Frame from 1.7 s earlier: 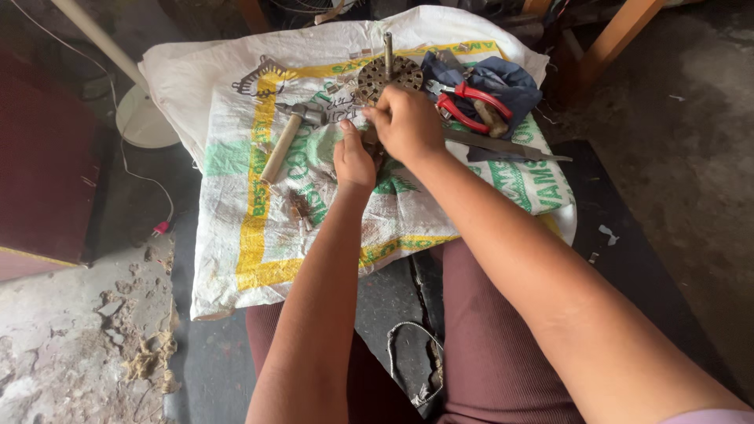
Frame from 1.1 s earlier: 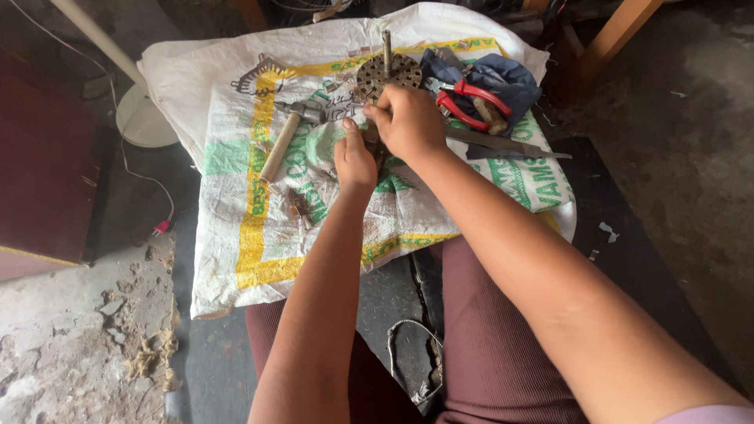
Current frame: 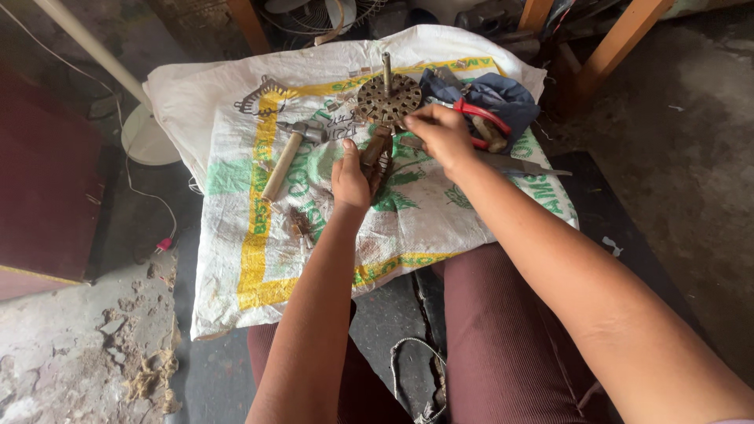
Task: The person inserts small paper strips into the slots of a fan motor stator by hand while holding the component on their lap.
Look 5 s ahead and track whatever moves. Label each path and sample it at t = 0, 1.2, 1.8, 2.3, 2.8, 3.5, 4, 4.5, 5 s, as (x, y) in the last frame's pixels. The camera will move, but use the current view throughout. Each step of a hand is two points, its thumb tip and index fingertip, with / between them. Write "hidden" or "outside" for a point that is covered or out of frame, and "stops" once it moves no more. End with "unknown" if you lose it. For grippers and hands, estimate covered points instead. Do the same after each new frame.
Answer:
slotted metal fan motor stator: (378, 160) (376, 168) (384, 152) (383, 176) (382, 173) (386, 166) (386, 180) (385, 162) (351, 169)
left hand: (344, 141)/(371, 158) (365, 137)/(364, 165) (379, 145)/(373, 145) (376, 141)/(367, 151) (370, 146)/(364, 150) (374, 163)/(367, 161) (378, 158)/(369, 158) (378, 164)/(372, 152) (354, 176)/(338, 150)
right hand: (409, 122)/(411, 124) (384, 128)/(390, 124) (378, 124)/(384, 123) (368, 120)/(377, 119) (381, 125)/(381, 128) (385, 131)/(388, 127) (375, 124)/(375, 123) (428, 124)/(430, 122) (422, 149)/(420, 144)

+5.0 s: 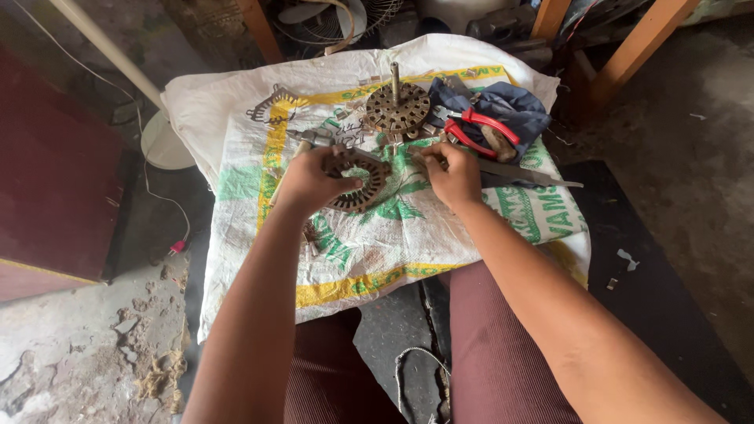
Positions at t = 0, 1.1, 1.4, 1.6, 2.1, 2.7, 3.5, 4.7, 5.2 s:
slotted metal fan motor stator: (357, 179) (376, 162) (377, 161) (376, 162) (373, 165) (375, 165) (378, 161) (376, 156) (391, 161)
left hand: (360, 185)/(345, 160) (378, 176)/(369, 164) (379, 176)/(366, 169) (380, 175)/(369, 165) (379, 180)/(371, 171) (381, 180)/(373, 167) (383, 177)/(369, 160) (387, 167)/(374, 164) (398, 171)/(387, 169)
right hand: (427, 159)/(425, 154) (440, 149)/(438, 143) (437, 149)/(436, 145) (413, 144)/(412, 141) (369, 127)/(380, 127) (373, 136)/(388, 135) (438, 129)/(446, 136) (415, 166)/(424, 163) (426, 135)/(426, 135)

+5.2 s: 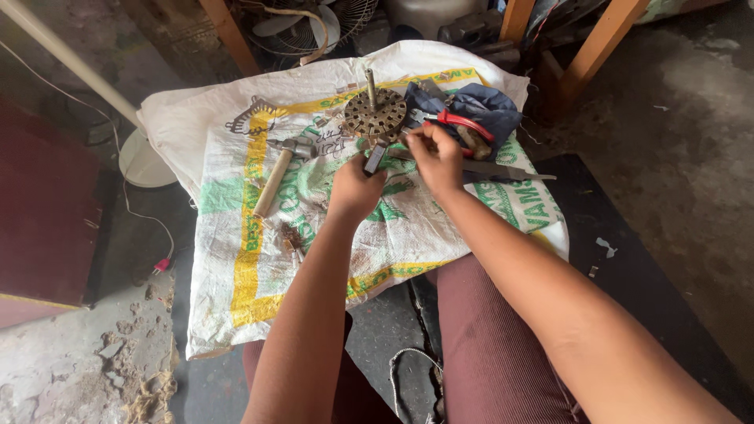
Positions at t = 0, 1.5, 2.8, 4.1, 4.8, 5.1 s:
slotted metal fan motor stator: (376, 163) (369, 182) (362, 162) (355, 173) (374, 157) (365, 156)
left hand: (383, 172)/(372, 170) (370, 149)/(357, 144) (368, 170)/(357, 158) (366, 168)/(357, 161) (393, 175)/(377, 172) (374, 163)/(363, 165)
right hand: (409, 136)/(409, 135) (405, 160)/(408, 161) (407, 156)/(408, 158) (345, 147)/(358, 148) (376, 130)/(388, 133) (367, 129)/(372, 127)

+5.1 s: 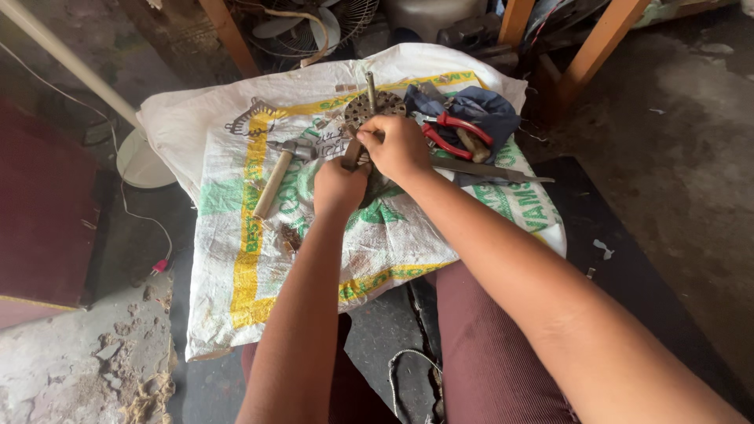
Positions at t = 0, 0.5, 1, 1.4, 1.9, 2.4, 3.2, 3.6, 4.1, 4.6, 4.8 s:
slotted metal fan motor stator: (358, 161) (361, 169) (357, 170) (357, 174) (372, 170) (357, 173) (351, 172) (353, 173) (361, 166) (355, 170) (355, 170)
left hand: (367, 168)/(356, 170) (368, 175)/(359, 169) (371, 173)/(361, 171) (367, 167)/(360, 170) (383, 177)/(373, 171) (366, 174)/(363, 173) (364, 171)/(357, 173) (364, 173)/(361, 174) (372, 176)/(366, 172) (364, 176)/(360, 170) (364, 173)/(360, 172)
right hand: (360, 134)/(365, 132) (362, 146)/(357, 139) (348, 144)/(359, 142) (345, 154)/(358, 151) (372, 150)/(382, 152) (346, 154)/(361, 153) (341, 153)/(355, 152) (340, 154)/(356, 153) (349, 141)/(363, 142) (343, 144)/(357, 147) (341, 149)/(355, 149)

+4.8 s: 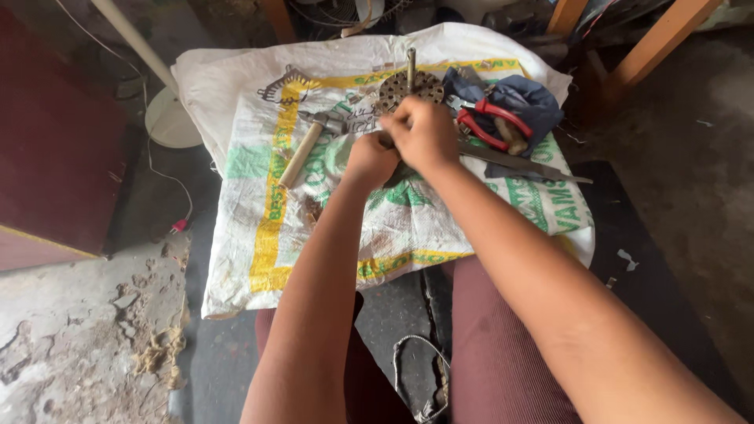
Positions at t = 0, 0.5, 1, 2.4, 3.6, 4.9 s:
right hand: (381, 122)/(396, 123) (391, 104)/(405, 111) (377, 122)/(392, 123) (422, 130)/(404, 128) (421, 107)/(416, 96) (424, 125)/(407, 115)

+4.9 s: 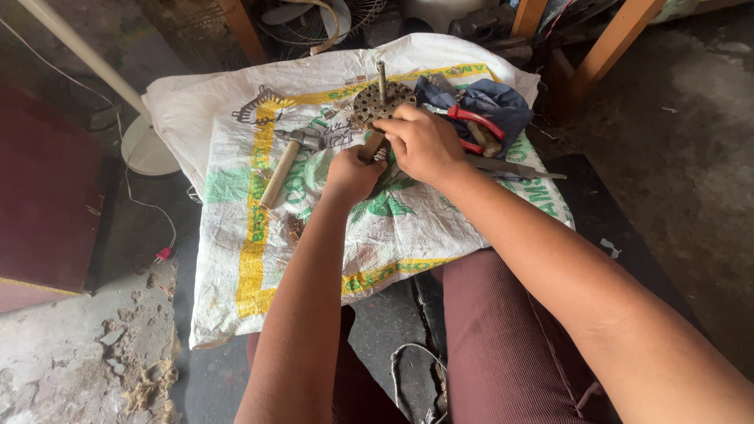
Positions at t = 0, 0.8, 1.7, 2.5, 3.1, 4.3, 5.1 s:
slotted metal fan motor stator: (375, 151) (374, 148) (376, 155) (378, 166) (383, 159) (375, 173) (357, 163)
left hand: (384, 165)/(369, 161) (385, 163)/(371, 158) (379, 153)/(362, 148) (372, 137)/(364, 148) (385, 145)/(363, 146) (372, 142)/(365, 146) (371, 171)/(360, 169)
right hand: (395, 134)/(378, 125) (387, 131)/(383, 117) (382, 128)/(378, 122) (376, 118)/(371, 117) (390, 134)/(388, 132) (371, 119)/(363, 117) (363, 139)/(358, 130)

